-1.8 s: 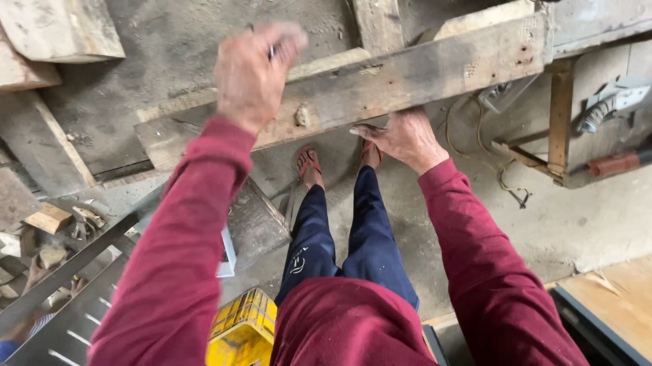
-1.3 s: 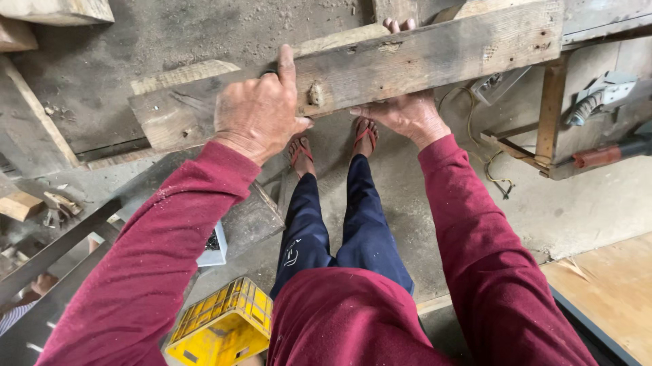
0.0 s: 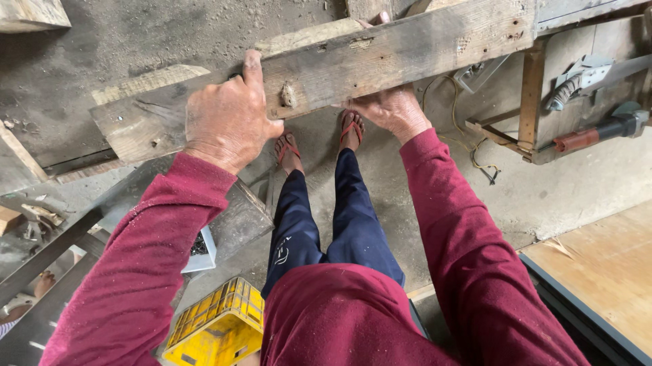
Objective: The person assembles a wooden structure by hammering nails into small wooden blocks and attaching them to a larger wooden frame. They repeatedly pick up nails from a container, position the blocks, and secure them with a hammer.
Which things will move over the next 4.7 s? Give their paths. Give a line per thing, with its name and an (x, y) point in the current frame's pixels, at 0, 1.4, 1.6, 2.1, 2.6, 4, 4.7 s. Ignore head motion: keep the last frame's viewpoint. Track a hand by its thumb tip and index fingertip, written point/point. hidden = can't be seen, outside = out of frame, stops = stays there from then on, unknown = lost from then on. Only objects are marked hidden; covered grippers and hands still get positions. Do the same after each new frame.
weathered plank with knot and pale blocks: (321, 76) (321, 74) (326, 71) (333, 96) (333, 96) (333, 96) (347, 94)
claw hammer with black grip: hidden hidden hidden outside outside (454, 147) (445, 123)
bunch of dark nails: hidden hidden hidden (258, 187) (380, 165) (337, 191) (353, 83)
left hand: (285, 129)/(249, 52) (285, 128)/(252, 52) (297, 128)/(261, 41) (243, 166)/(260, 157) (361, 155)/(366, 139) (326, 151)/(344, 151) (376, 79)/(372, 78)
right hand: (342, 108)/(360, 72) (346, 105)/(358, 80) (348, 101)/(361, 75) (449, 116)/(445, 111) outside (394, 217)/(408, 201) (412, 190)/(422, 185)

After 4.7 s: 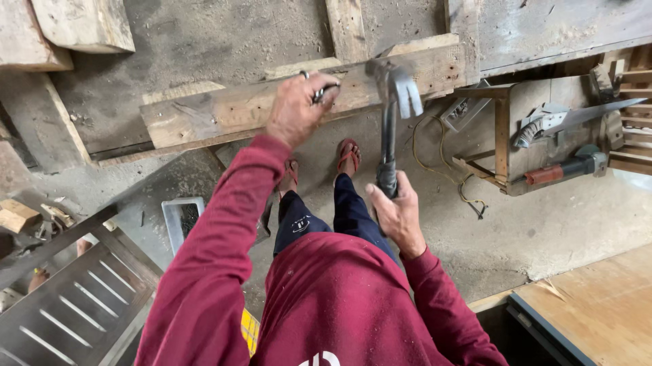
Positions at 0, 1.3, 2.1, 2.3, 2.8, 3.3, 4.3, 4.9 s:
weathered plank with knot and pale blocks: (311, 99) (306, 89) (305, 88) (307, 93) (303, 97) (297, 86) (293, 98) (281, 95)
claw hammer with black grip: (389, 127) (568, 202) (386, 133) (494, 109) (381, 134) (364, 130) (490, 164) (629, 222)
bunch of dark nails: (321, 95) (300, 58) (282, 52) (286, 60) (265, 52) (256, 86) (238, 62) (227, 54)
left hand: (339, 92)/(337, 93) (307, 51)/(312, 36) (291, 38)/(293, 27) (290, 41)/(287, 19) (279, 36)/(279, 41) (276, 76)/(278, 77) (247, 52)/(250, 49) (228, 47)/(227, 38)
right hand: (368, 186)/(378, 184) (443, 212)/(428, 190) (383, 166)/(384, 174) (425, 172)/(423, 163) (377, 176)/(378, 183) (361, 181)/(367, 185) (382, 224)/(377, 202) (396, 194)/(383, 185)

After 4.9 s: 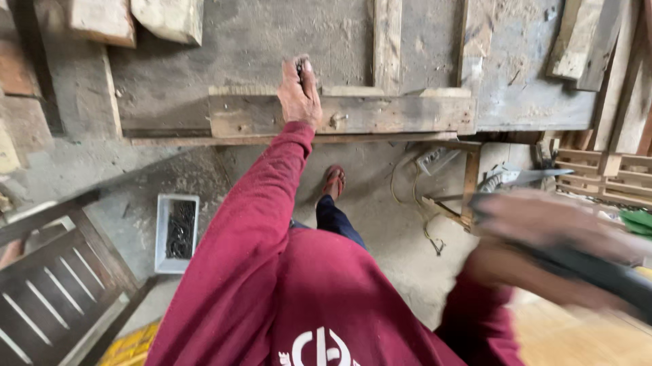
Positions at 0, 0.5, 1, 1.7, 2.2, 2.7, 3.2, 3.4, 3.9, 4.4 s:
weathered plank with knot and pale blocks: (341, 114) (339, 108) (339, 101) (347, 107) (371, 107) (343, 47) (306, 48) (327, 46) (193, 31) (193, 31)
claw hammer with black grip: (581, 266) (567, 255) (361, 156) (420, 22) (438, 48) stops
bunch of dark nails: (301, 69) (299, 63) (298, 59) (285, 144) (326, 135) (293, 61) (286, 78) (253, 68) (134, 31) outside
left hand: (305, 65)/(304, 57) (303, 58)/(303, 59) (302, 60)/(299, 39) (287, 120)/(287, 125) (336, 109)/(333, 123) (317, 46)/(316, 59) (309, 55)/(301, 73) (312, 56)/(306, 69) (129, 1)/(136, 8) outside
right hand: (433, 212)/(419, 204) (440, 203)/(434, 183) (356, 186)/(353, 191) (445, 70)/(453, 42) (416, 101)/(418, 89) (412, 68)/(415, 66) (399, 56)/(410, 53) outside outside outside

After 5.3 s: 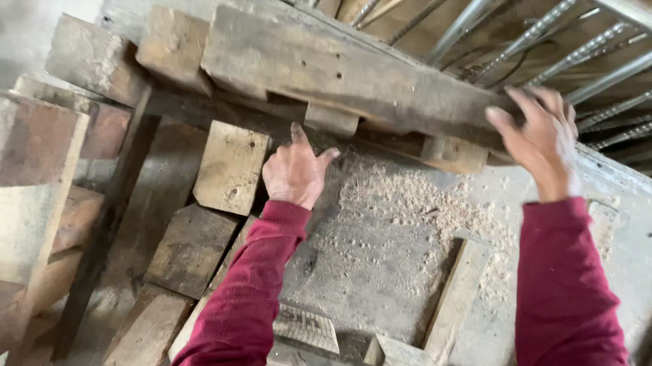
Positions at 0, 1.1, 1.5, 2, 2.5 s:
weathered plank with knot and pale blocks: (341, 354) (341, 354) (341, 354) (341, 354) outside
plank with three blocks, one reddish: (372, 81) (423, 78) (449, 122) (449, 122) hidden
brown plank with three tan blocks: (326, 117) (354, 80) (357, 101) (357, 101) hidden
left hand: (334, 152)/(296, 135) (335, 70)/(319, 56) (314, 131)/(290, 142) (328, 256)/(299, 255) outside/(330, 342)
right hand: (488, 116)/(508, 89) (507, 134)/(535, 108) (366, 202)/(382, 171) (378, 299)/(386, 269) outside

